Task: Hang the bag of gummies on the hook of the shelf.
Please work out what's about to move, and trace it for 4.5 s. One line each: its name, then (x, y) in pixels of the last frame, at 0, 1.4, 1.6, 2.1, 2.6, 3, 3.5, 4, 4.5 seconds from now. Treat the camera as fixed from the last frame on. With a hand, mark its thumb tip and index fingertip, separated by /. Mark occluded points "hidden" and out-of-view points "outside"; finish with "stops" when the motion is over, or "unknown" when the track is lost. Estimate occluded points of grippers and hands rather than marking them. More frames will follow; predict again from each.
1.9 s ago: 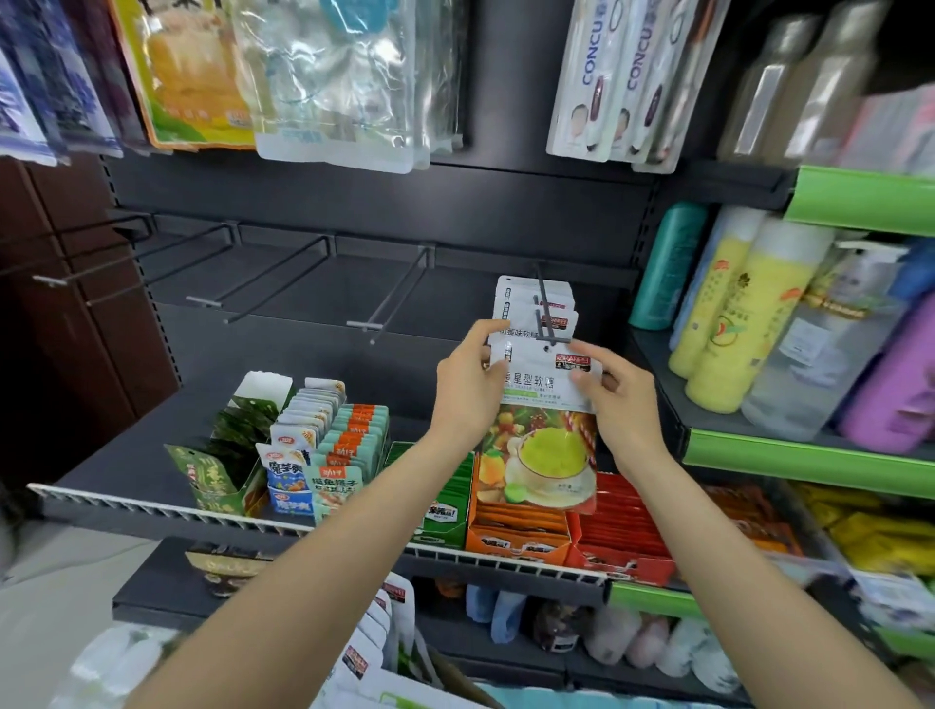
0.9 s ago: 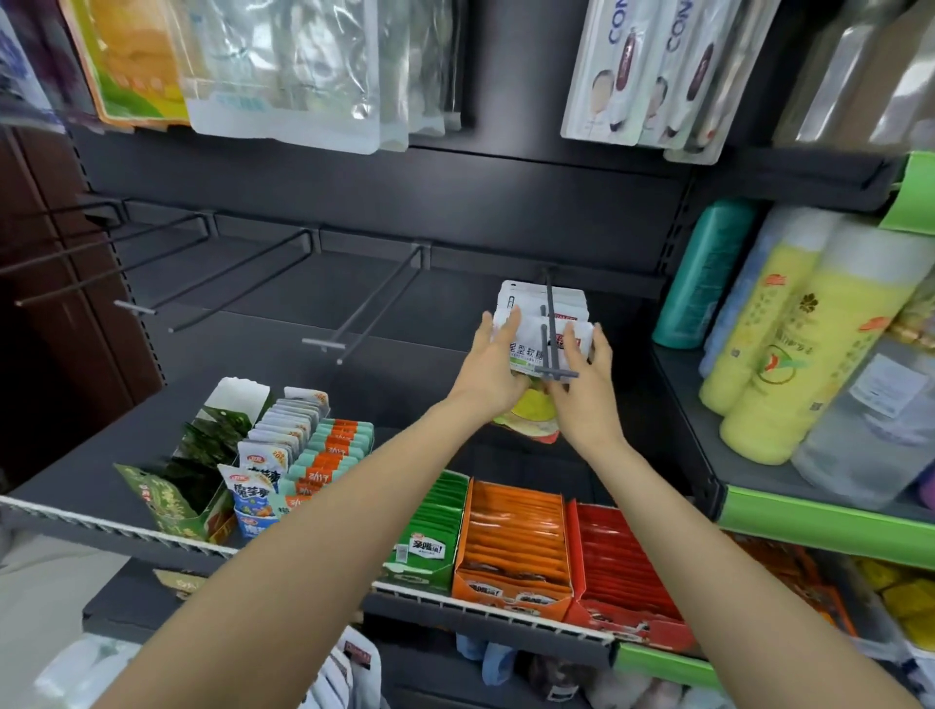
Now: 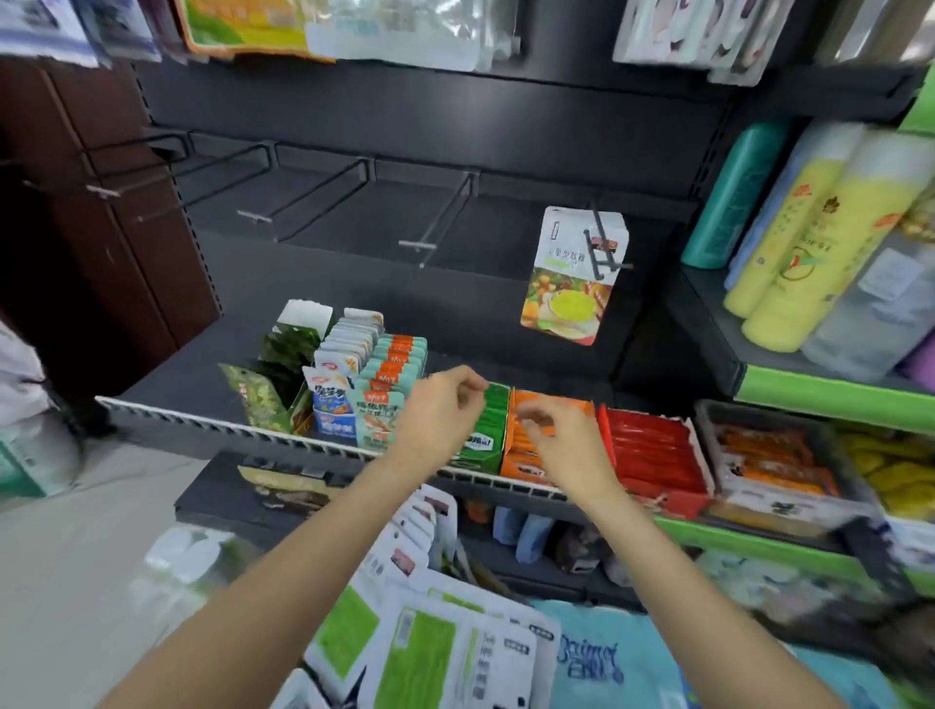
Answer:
white and green star gummy bag: hidden (453, 530) (495, 474) (599, 362) (587, 337) (580, 293) (595, 254) stops
white and green star gummy bag: hidden (392, 533) (425, 467) (483, 340) (497, 343) (509, 346) (576, 362) (584, 358) (583, 357)
left hand: (476, 391)/(487, 388) (427, 469)/(420, 467) (461, 390)/(465, 399) (477, 264)/(453, 308) (499, 264)/(478, 307) (516, 272)/(506, 310) (568, 277)/(570, 305) (555, 305)/(563, 256) (556, 306)/(558, 257)
right hand: (526, 419)/(509, 407) (500, 457)/(522, 443) (546, 414)/(550, 429) (639, 309)/(627, 323) (629, 290)/(623, 306) (622, 263)/(616, 284) (622, 309)/(634, 277) (629, 303)/(633, 269) (624, 300)/(630, 265)

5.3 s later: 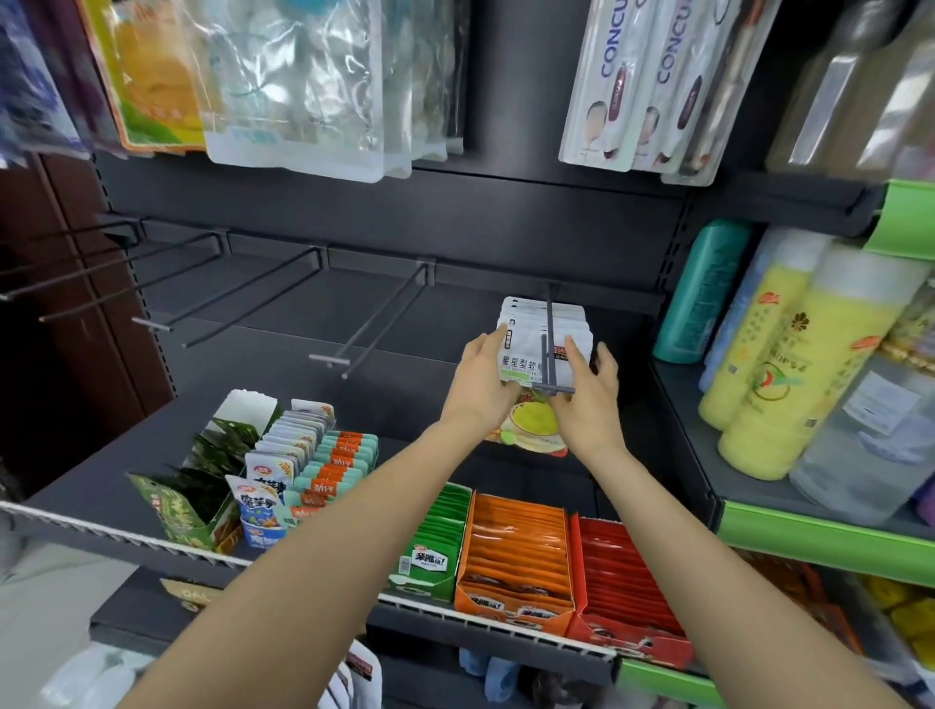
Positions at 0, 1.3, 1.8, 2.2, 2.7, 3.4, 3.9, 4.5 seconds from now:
white and green star gummy bag: (536, 390) (551, 360) (551, 360) (551, 360) (551, 360) (551, 360) (551, 360) hidden
white and pink chocolate candy bag: hidden hidden hidden outside (428, 573) (530, 486) (533, 447) (538, 369)
white and green star gummy bag: hidden hidden hidden hidden (355, 598) (421, 457) (437, 436) (470, 476)
left hand: (519, 377)/(505, 323) outside outside (252, 679)/(285, 629) (402, 488)/(421, 472) (402, 393)/(414, 408) (418, 373)/(434, 371) (452, 412)/(461, 410)
right hand: (555, 387)/(569, 334) outside/(340, 707) outside/(324, 697) (302, 608)/(275, 618) (507, 478)/(505, 475) (582, 411)/(581, 446) (577, 383)/(573, 409) (577, 396)/(580, 389)

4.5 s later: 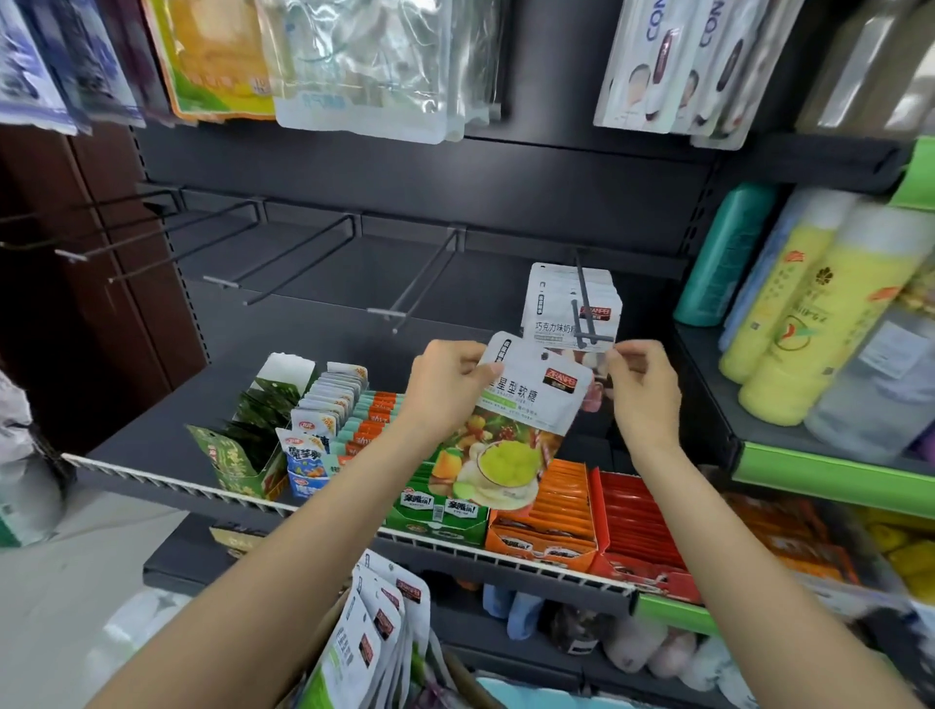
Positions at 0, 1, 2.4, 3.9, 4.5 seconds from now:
white and green star gummy bag: (513, 421) (572, 412) (575, 336) stops
white and green star gummy bag: hidden hidden hidden (322, 499) (399, 444)
left hand: (497, 363)/(504, 362) (530, 370)/(537, 326) (347, 582)/(377, 559) (340, 523)/(367, 499) (366, 356)/(370, 377)
right hand: (611, 350)/(613, 344) (610, 366)/(615, 331) (409, 610)/(406, 600) (365, 473)/(347, 489) (499, 430)/(495, 439)

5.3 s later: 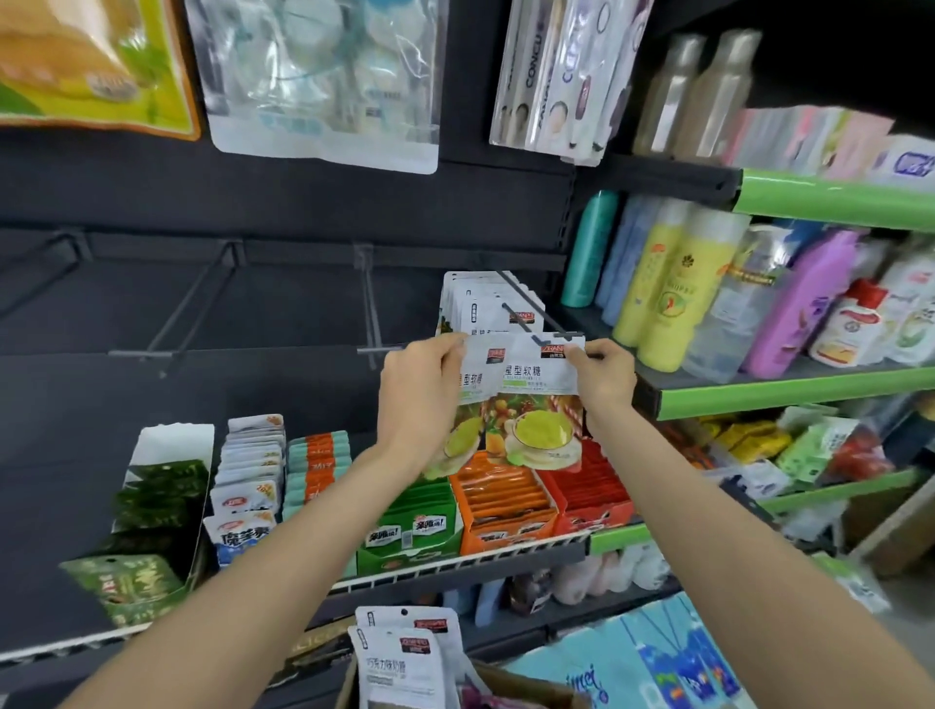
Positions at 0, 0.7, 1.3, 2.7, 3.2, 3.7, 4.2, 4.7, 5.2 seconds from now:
white and green star gummy bag: (536, 402) (520, 324) (520, 324) hidden hidden hidden hidden hidden hidden
white and green star gummy bag: (467, 405) (517, 426) (533, 412) (503, 350) stops
white and pink chocolate candy bag: hidden hidden hidden hidden hidden hidden (390, 650) (472, 560) (527, 485)
white and pink chocolate candy bag: hidden hidden hidden hidden outside (389, 705) (393, 628) (397, 550) hidden
left hand: (456, 337)/(467, 322) (506, 358)/(504, 380) (502, 356)/(500, 326) (476, 411)/(475, 387) (382, 633)/(402, 605) (378, 656)/(385, 616) (392, 584)/(428, 528) (434, 510)/(443, 489) (467, 433)/(472, 417)
right hand: (570, 342)/(572, 353) (579, 354)/(581, 359) (568, 372)/(571, 339) (505, 411)/(502, 380) (432, 621)/(435, 618) (415, 649)/(423, 670) (411, 541)/(411, 577) (485, 517)/(487, 509) (558, 451)/(547, 450)

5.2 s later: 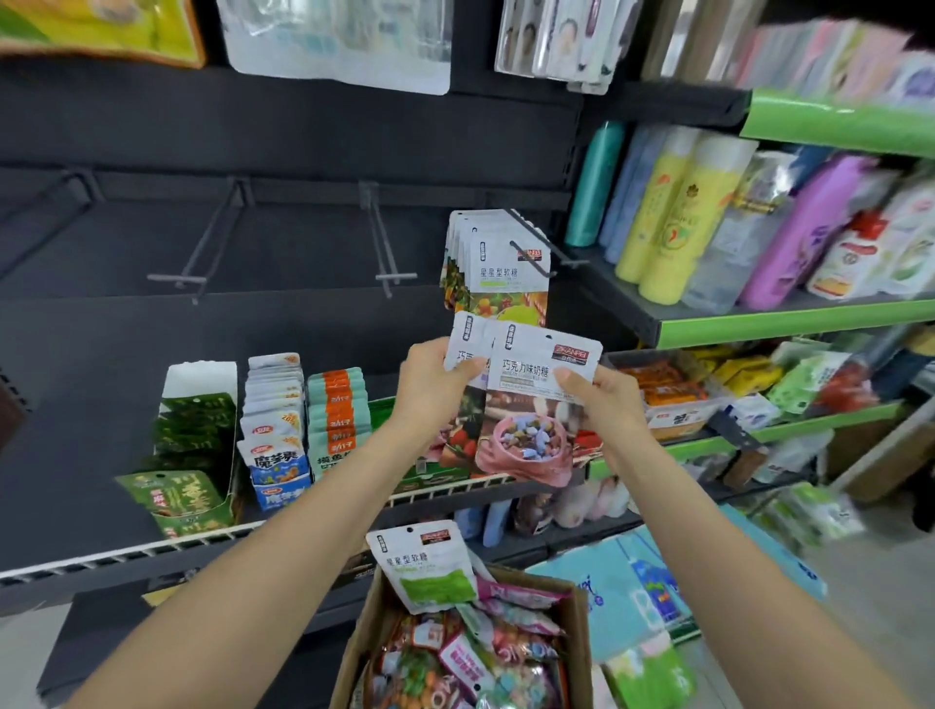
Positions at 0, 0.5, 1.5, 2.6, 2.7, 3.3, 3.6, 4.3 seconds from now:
white and pink chocolate candy bag: (535, 403) (558, 336) (530, 289) (524, 254) (524, 254) (524, 254) (524, 254) hidden
white berry gummy bag: (465, 395) (489, 322) (479, 345) (549, 314) (553, 318) (558, 323) (538, 316) (535, 259)
white and pink chocolate candy bag: hidden hidden hidden (471, 355) (475, 362) (466, 352) (467, 349) (538, 338)
left hand: (479, 356)/(483, 343) (466, 301)/(459, 305) (473, 307)/(481, 290) (478, 282)/(476, 286) (477, 280)/(475, 284) (466, 274)/(463, 281) (471, 270)/(465, 277) (517, 276)/(518, 281)
right hand: (563, 373)/(552, 374) (575, 300)/(566, 296) (546, 265)/(565, 266) (569, 267)/(568, 274) (571, 266)/(569, 274) (568, 267)/(564, 270) (557, 265)/(552, 267) (583, 281)/(579, 285)

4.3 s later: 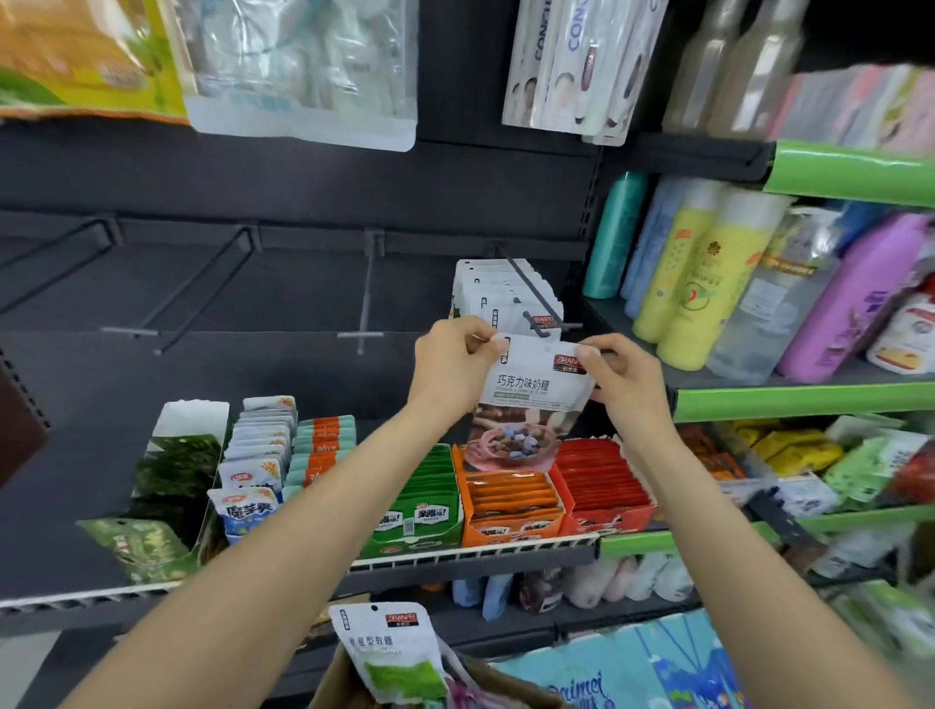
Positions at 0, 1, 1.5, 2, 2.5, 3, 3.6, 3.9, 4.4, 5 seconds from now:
white and pink chocolate candy bag: (526, 405) (542, 395) (519, 372) stops
white and green star gummy bag: (390, 652) (390, 652) (390, 652) (390, 652) (378, 667) (331, 623) (408, 518) (408, 493) (403, 463) (430, 437)
white and pink chocolate candy bag: hidden hidden hidden hidden hidden (408, 611) (400, 538) (404, 515) (505, 465) (543, 406)
left hand: (502, 338)/(503, 342) (501, 329)/(502, 335) (482, 318)/(480, 310) (423, 474)/(438, 471) (352, 627)/(370, 610) (336, 546)/(348, 544) (458, 433)/(454, 438) (448, 431)/(461, 418) (453, 392)/(437, 391) (455, 360)/(448, 371)
right hand: (578, 346)/(571, 350) (577, 327)/(573, 328) (566, 315)/(561, 310) (477, 502)/(485, 483) (432, 643)/(428, 640) (467, 582)/(459, 573) (435, 486)/(440, 498) (459, 487)/(441, 454) (554, 413)/(553, 418) (574, 348)/(574, 377)

